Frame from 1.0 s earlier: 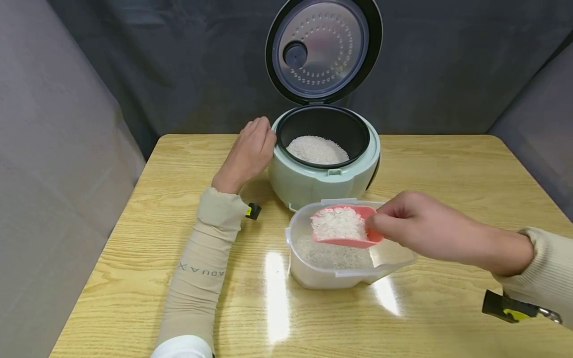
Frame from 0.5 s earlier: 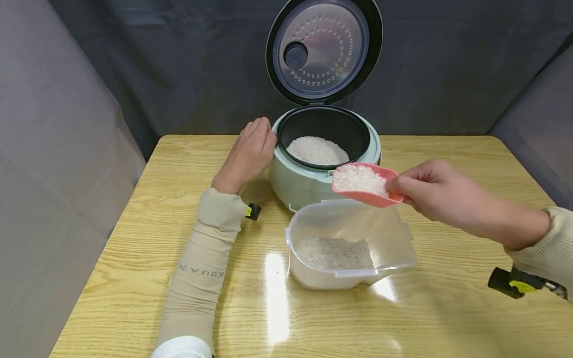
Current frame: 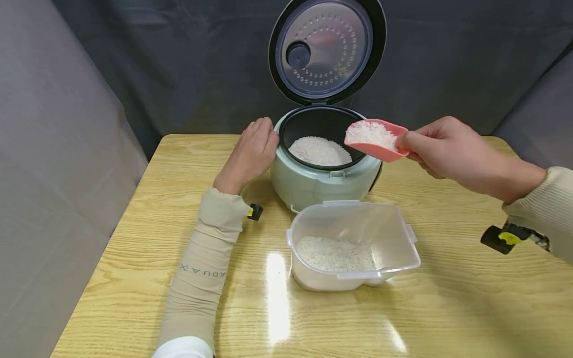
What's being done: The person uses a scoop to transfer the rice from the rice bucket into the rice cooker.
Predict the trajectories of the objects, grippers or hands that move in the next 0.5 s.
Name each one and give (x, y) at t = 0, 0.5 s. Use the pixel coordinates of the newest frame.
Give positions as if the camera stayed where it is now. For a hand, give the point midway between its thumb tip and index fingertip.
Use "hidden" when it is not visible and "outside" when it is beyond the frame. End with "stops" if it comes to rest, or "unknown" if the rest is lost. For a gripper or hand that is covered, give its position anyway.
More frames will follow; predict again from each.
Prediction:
red plastic rice scoop: (376, 139) (375, 124)
right hand: (403, 153) (401, 134)

